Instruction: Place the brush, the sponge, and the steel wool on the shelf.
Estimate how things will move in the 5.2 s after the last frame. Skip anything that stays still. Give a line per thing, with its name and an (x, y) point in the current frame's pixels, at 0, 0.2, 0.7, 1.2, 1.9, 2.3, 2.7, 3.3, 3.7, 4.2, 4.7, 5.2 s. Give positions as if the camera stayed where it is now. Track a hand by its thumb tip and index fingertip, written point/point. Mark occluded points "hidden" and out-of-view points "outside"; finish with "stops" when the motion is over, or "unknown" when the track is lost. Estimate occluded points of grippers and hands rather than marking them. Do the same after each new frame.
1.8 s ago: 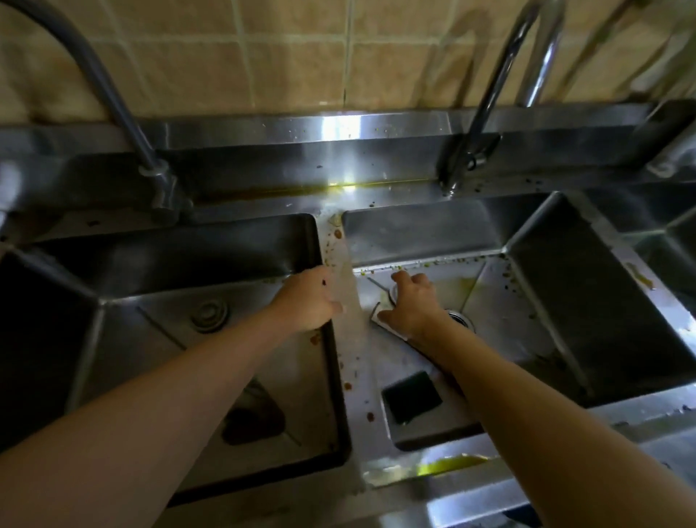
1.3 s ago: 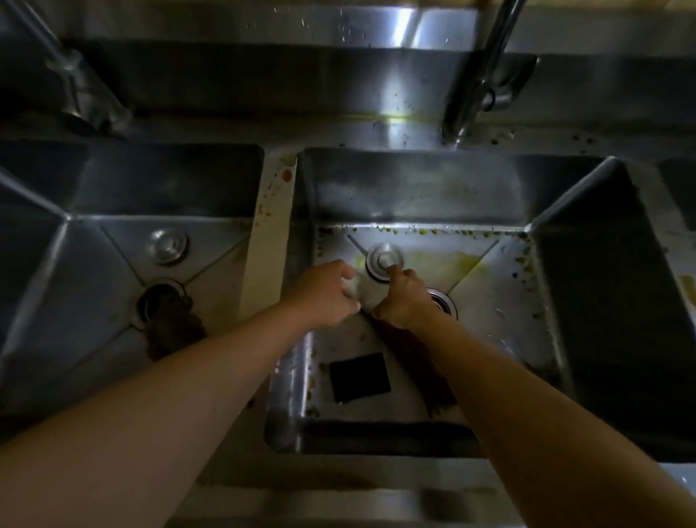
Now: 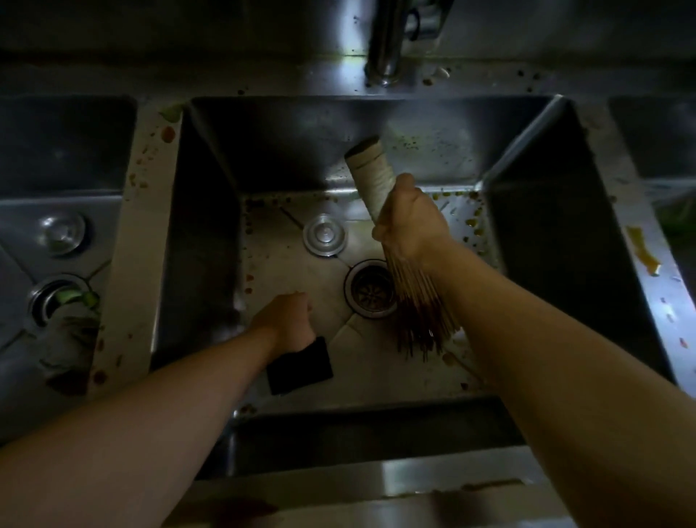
bamboo pot brush: (401, 246) (410, 249) (415, 253) (407, 231) (389, 219) (405, 196) (412, 199) (417, 180) (451, 162) (465, 128) (468, 64) (438, 78)
dark green scouring sponge: (299, 366) (302, 366) (301, 364) (270, 275) (185, 161) (255, 186) (283, 200) (288, 163) (300, 102) (284, 35) outside outside
left hand: (316, 334)/(309, 311) (314, 352)/(308, 330) (300, 357)/(298, 340) (269, 268)/(264, 243) (174, 153)/(161, 91) (240, 158)/(239, 140) (264, 185)/(270, 159) (248, 142)/(281, 132) (270, 117)/(289, 73) (247, 53)/outside outside outside
right hand: (375, 229)/(395, 194) (387, 233)/(403, 196) (389, 238)/(406, 197) (376, 205)/(403, 157) (362, 164)/(424, 44) (381, 167)/(423, 100) (396, 188)/(423, 145) (395, 157)/(436, 90) (413, 125)/(475, 28) (400, 86)/outside outside outside

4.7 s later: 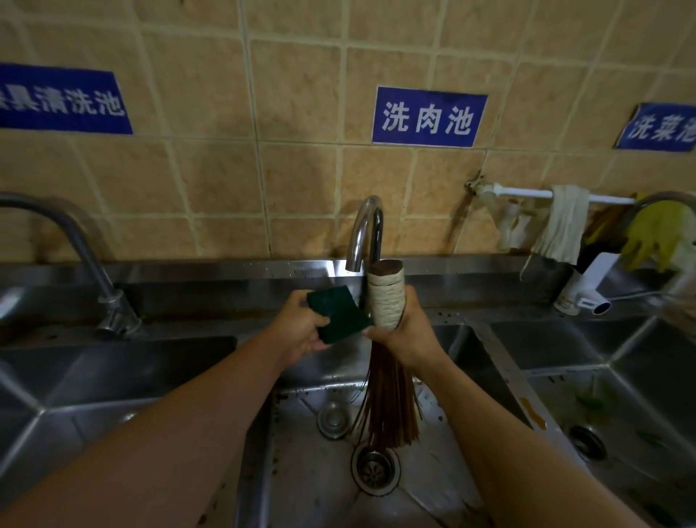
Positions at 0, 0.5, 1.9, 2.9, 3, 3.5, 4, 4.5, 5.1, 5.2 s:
bamboo pot brush: (387, 354) (383, 355) (395, 382) (387, 389) (390, 391) (393, 385) (386, 399) (377, 401) (349, 385) (341, 379)
dark green scouring sponge: (337, 314) (344, 316) (342, 371) (336, 385) (335, 390) (330, 397) (328, 406) (312, 395) (267, 367) (256, 365)
left hand: (327, 322)/(325, 297) (332, 320)/(341, 307) (335, 366)/(341, 361) (324, 385)/(328, 375) (322, 388)/(325, 380) (325, 391)/(324, 383) (316, 401)/(318, 391) (306, 395)/(306, 382) (268, 387)/(265, 343) (260, 384)/(255, 334)
right hand: (362, 329)/(382, 285) (362, 328)/(374, 286) (372, 367)/(384, 337) (370, 378)/(384, 351) (370, 380)/(382, 354) (374, 368)/(382, 342) (368, 384)/(377, 358) (355, 386)/(367, 355) (328, 356)/(341, 317) (319, 348)/(330, 312)

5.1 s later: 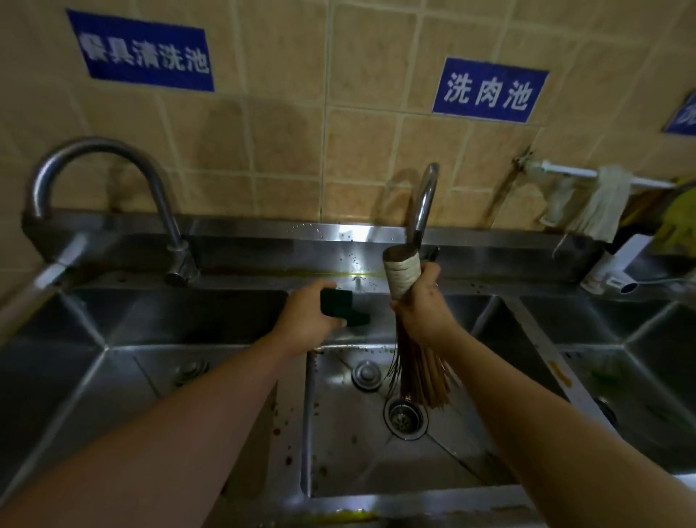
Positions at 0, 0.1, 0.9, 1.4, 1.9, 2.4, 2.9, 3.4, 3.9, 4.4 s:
bamboo pot brush: (414, 327) (410, 319) (289, 297) (9, 318) outside outside outside outside outside outside
dark green scouring sponge: (343, 307) (337, 303) (132, 316) outside hidden hidden hidden outside outside outside
left hand: (345, 323)/(340, 287) (341, 318)/(335, 278) (196, 323)/(154, 287) outside unknown
right hand: (397, 301)/(409, 268) (390, 293)/(403, 262) (239, 278)/(246, 226) outside outside unknown

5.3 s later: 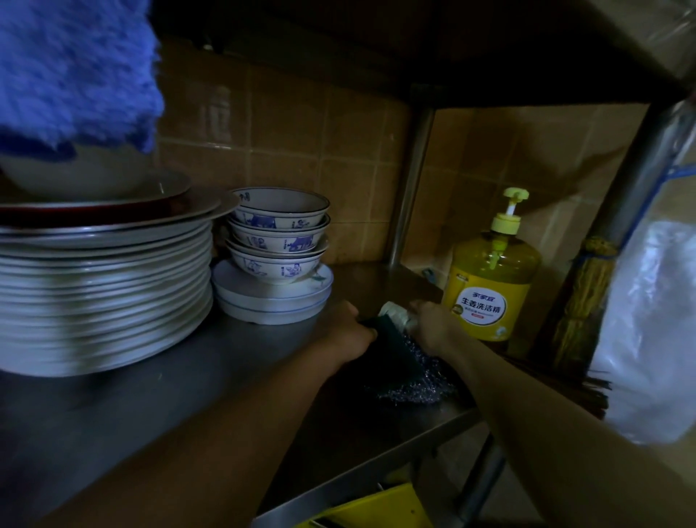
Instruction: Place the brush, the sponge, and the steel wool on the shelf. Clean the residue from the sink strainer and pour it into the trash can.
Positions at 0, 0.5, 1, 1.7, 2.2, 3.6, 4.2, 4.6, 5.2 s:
dark green scouring sponge: (386, 351) (414, 381) (414, 381) hidden hidden hidden hidden hidden hidden
left hand: (374, 328)/(358, 311) (420, 336)/(403, 299) (639, 495)/(588, 419) unknown
right hand: (413, 321)/(413, 306) (436, 364)/(454, 308) outside/(694, 448) unknown

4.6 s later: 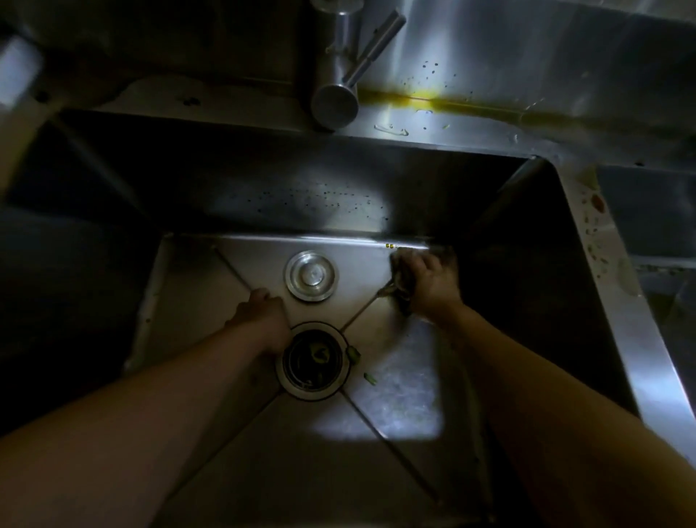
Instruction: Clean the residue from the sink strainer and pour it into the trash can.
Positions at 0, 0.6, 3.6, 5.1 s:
grey dishcloth: (411, 279) (361, 310) (367, 428) (365, 351)
left hand: (288, 330)/(280, 305) (284, 333)/(282, 303) (251, 445)/(277, 377) (243, 418)/(253, 360)
right hand: (404, 284)/(406, 249) (358, 304)/(356, 287) (350, 428)/(358, 429) (362, 356)/(392, 332)

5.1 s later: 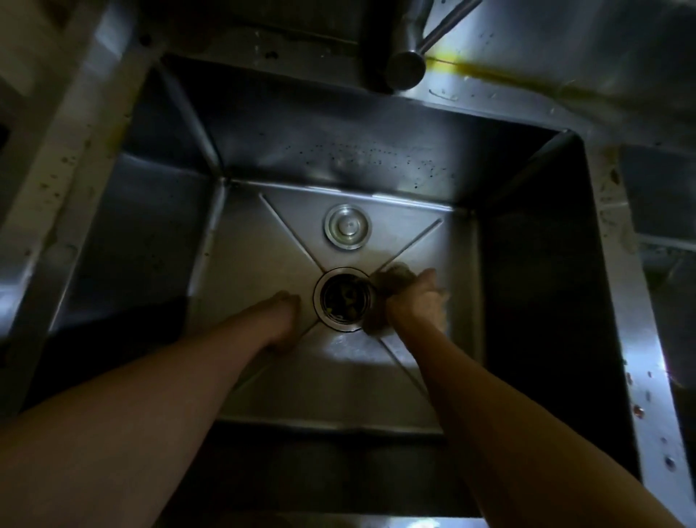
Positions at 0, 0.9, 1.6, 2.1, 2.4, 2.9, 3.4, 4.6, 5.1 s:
grey dishcloth: (391, 294) (425, 308) stops
metal sink strainer basket: (346, 298) (346, 298) (346, 298) (346, 298) (346, 298) (346, 298) (346, 300) (338, 295) (359, 267)
left hand: (290, 337)/(296, 294) (297, 329)/(303, 294) (304, 323)/(306, 287) (322, 307)/(312, 293) (323, 303)/(315, 289) (327, 294)/(329, 284) (333, 278)/(326, 260) (318, 280)/(317, 269) (337, 263)/(330, 249)
right hand: (391, 296)/(418, 279) (369, 327)/(365, 301) (359, 321)/(351, 299) (359, 315)/(349, 297) (354, 316)/(345, 297) (360, 315)/(349, 295) (358, 316)/(349, 294) (372, 308)/(377, 283) (372, 317)/(389, 242)

